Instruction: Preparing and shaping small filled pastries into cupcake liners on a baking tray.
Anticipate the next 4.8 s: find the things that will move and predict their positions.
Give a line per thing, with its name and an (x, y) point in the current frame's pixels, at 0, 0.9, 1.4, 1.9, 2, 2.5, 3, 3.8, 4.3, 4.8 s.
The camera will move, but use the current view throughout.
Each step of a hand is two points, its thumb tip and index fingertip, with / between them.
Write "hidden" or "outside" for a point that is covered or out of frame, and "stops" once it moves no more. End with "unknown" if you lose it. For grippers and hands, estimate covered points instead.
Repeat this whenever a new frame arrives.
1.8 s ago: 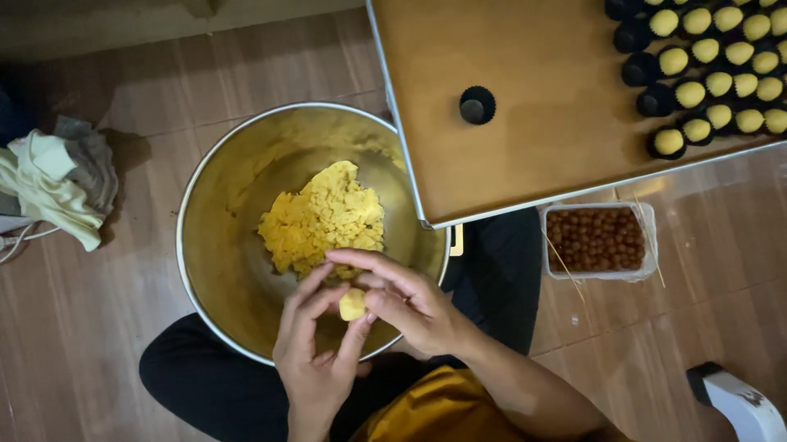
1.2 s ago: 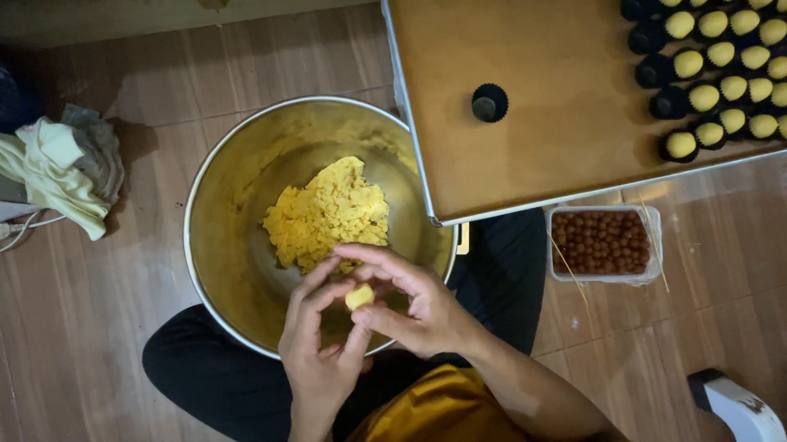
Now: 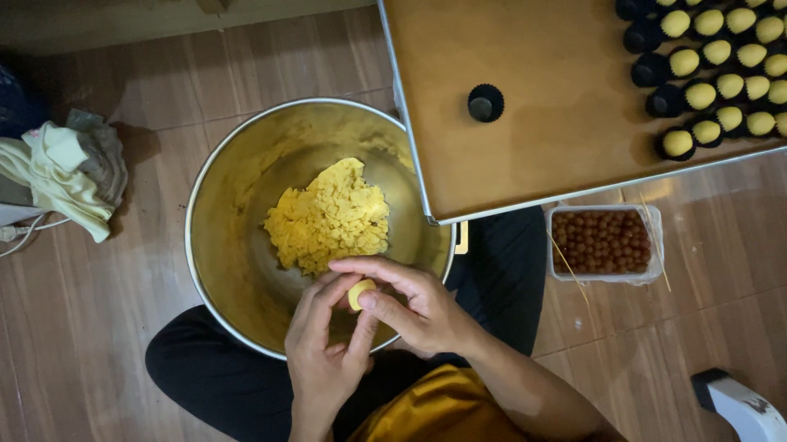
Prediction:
left hand: (372, 304)/(353, 272) (371, 299)/(352, 268) (387, 304)/(356, 268) (430, 366)/(368, 249) (458, 396)/(437, 279) (478, 438)/(517, 323) (464, 417)/(497, 305) outside/(541, 367) (475, 420)/(504, 299) (486, 432)/(530, 337)
right hand: (364, 300)/(338, 266) (365, 294)/(341, 261) (397, 254)/(334, 238) (402, 317)/(331, 261) (426, 256)/(310, 230) (414, 296)/(316, 278) (457, 341)/(410, 253) (412, 240)/(278, 276) (427, 309)/(302, 270) (412, 246)/(281, 272)

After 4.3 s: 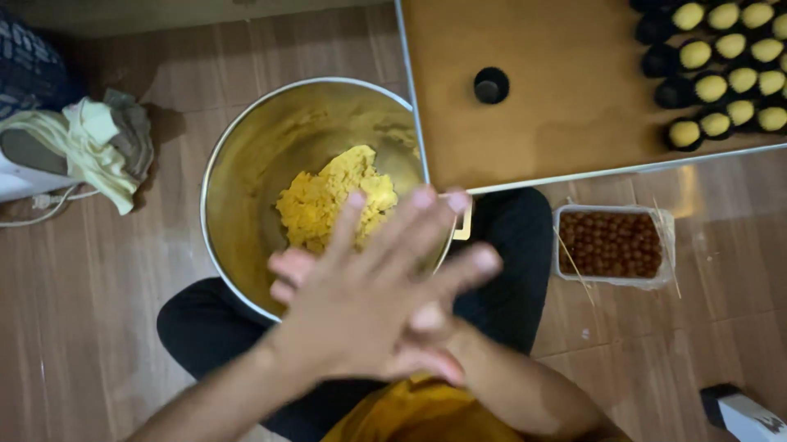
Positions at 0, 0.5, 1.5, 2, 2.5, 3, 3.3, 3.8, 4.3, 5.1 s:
yellow dough ball: hidden hidden hidden hidden (392, 315) (396, 301) (398, 293) hidden hidden hidden
left hand: (467, 395)/(501, 277) (477, 410)/(526, 317) (456, 362)/(480, 262) (459, 420)/(505, 300) (447, 397)/(492, 286) (478, 412)/(528, 290) (460, 344)/(467, 215) (470, 406)/(501, 288) (472, 415)/(525, 319) (477, 395)/(525, 306)
right hand: (426, 281)/(311, 241) (417, 224)/(291, 243) (414, 244)/(307, 238) (397, 249)/(287, 252) (457, 243)/(352, 210) (398, 237)/(281, 257) (460, 259)/(381, 187) (408, 219)/(298, 237) (420, 212)/(304, 235) (423, 229)/(318, 236)

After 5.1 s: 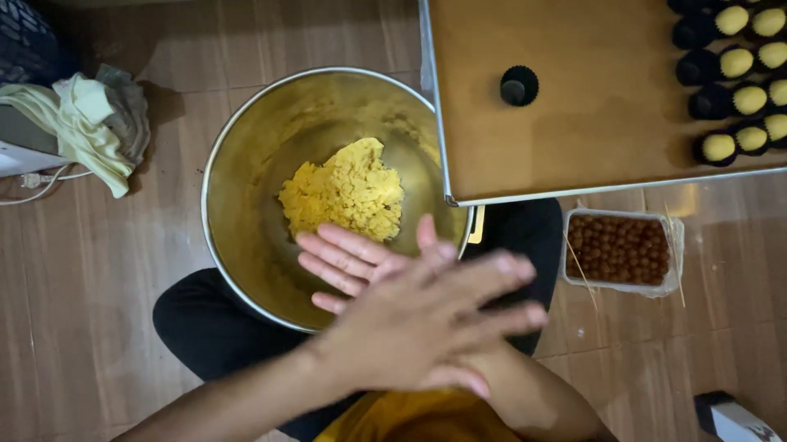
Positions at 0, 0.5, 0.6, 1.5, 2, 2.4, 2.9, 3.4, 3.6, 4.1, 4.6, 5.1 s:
yellow dough ball: hidden hidden hidden hidden hidden hidden hidden (368, 283) (362, 285) (571, 229) (775, 100) (728, 99)
left hand: (485, 399)/(540, 310) (470, 358)/(502, 258) (475, 358)/(498, 248) (468, 371)/(484, 257) (473, 365)/(494, 262) (459, 439)/(519, 326) (486, 424)/(550, 390) (334, 317)/(335, 224) (360, 316)/(354, 249) (329, 288)/(317, 240) (335, 275)/(312, 227) (333, 270)/(309, 227)
right hand: (434, 226)/(321, 230) (458, 255)/(356, 210) (439, 238)/(315, 225) (435, 294)/(312, 260) (488, 279)/(425, 159) (470, 371)/(471, 258) (391, 242)/(272, 279) (418, 234)/(340, 235) (400, 264)/(341, 245) (544, 240)/(533, 213) (731, 117)/(752, 73) (742, 110)/(759, 79)

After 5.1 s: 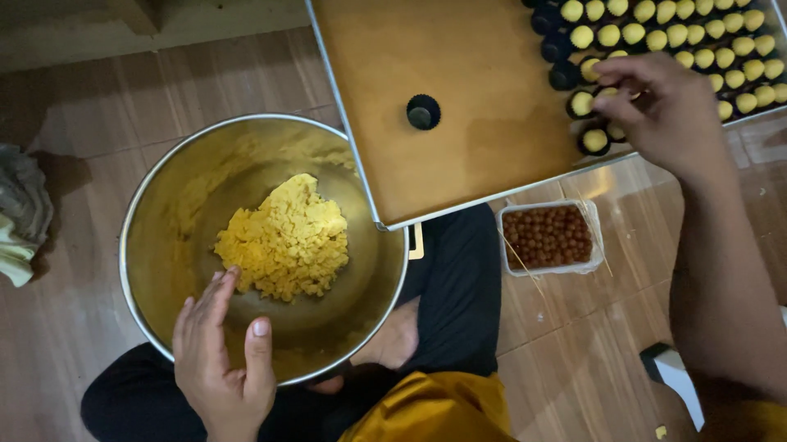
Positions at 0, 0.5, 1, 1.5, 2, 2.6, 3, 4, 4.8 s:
left hand: (262, 314)/(228, 275) (173, 292)/(154, 241) (184, 285)/(167, 250) (201, 279)/(190, 251) (203, 278)/(192, 252) (207, 277)/(194, 251) (207, 280)/(194, 254) (217, 281)/(201, 256) (83, 342)/(108, 236)
right hand: (597, 101)/(602, 73) (466, 244)/(451, 224) (291, 293)/(265, 248) (289, 294)/(268, 252) (290, 295)/(269, 250) (291, 294)/(274, 250) (293, 294)/(273, 250) (302, 291)/(282, 251) (288, 266)/(262, 234)

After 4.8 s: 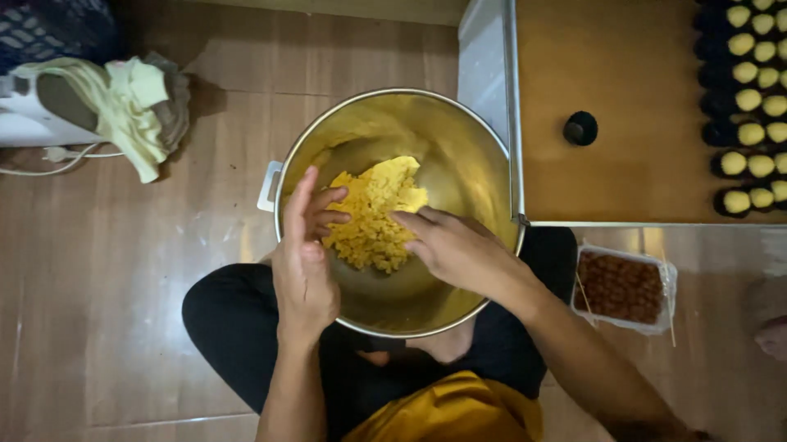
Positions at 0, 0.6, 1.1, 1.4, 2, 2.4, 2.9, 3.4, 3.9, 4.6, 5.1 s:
small piece of yellow dough: hidden hidden hidden hidden (379, 222) (388, 197) (392, 208) (387, 229) (413, 248) hidden hidden
left hand: (308, 246)/(308, 170) (290, 217)/(306, 158) (301, 221)/(323, 175) (297, 217)/(320, 174) (319, 216)/(327, 184) (341, 223)/(346, 188) (370, 237)/(377, 204) (396, 254)/(375, 213) (408, 265)/(399, 233) (278, 181)/(309, 131) (226, 170)/(298, 134)
right hand: (407, 246)/(391, 212) (381, 220)/(380, 217) (354, 229)/(351, 224) (364, 218)/(370, 216) (386, 226)/(379, 224) (401, 198)/(389, 190) (405, 211)/(389, 194) (399, 226)/(386, 216) (427, 197)/(374, 207) (360, 197)/(350, 192) (343, 187)/(333, 179)

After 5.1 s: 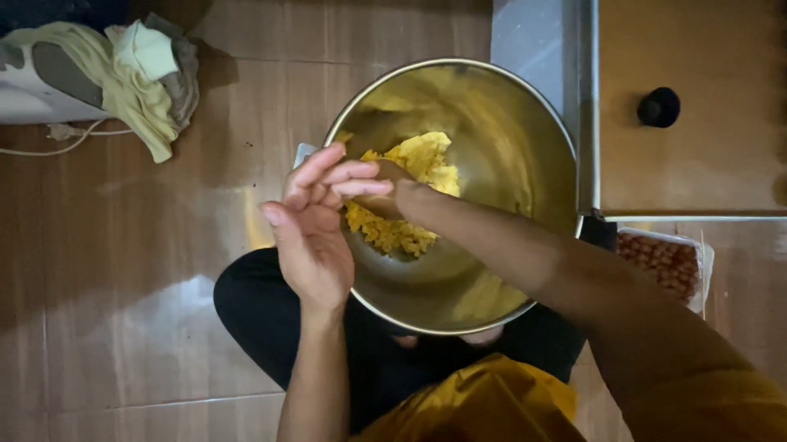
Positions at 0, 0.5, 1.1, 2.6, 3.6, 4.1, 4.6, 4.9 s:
left hand: (261, 213)/(338, 157) (272, 214)/(343, 163) (430, 279)/(421, 225) (559, 356)/(558, 256) outside/(743, 398) unknown
right hand: (373, 189)/(362, 178) (371, 195)/(363, 184) (463, 272)/(450, 242) (544, 256)/(439, 214) (666, 266)/(556, 178) (676, 262)/(703, 188) (626, 201)/(781, 97) (484, 207)/(637, 88)

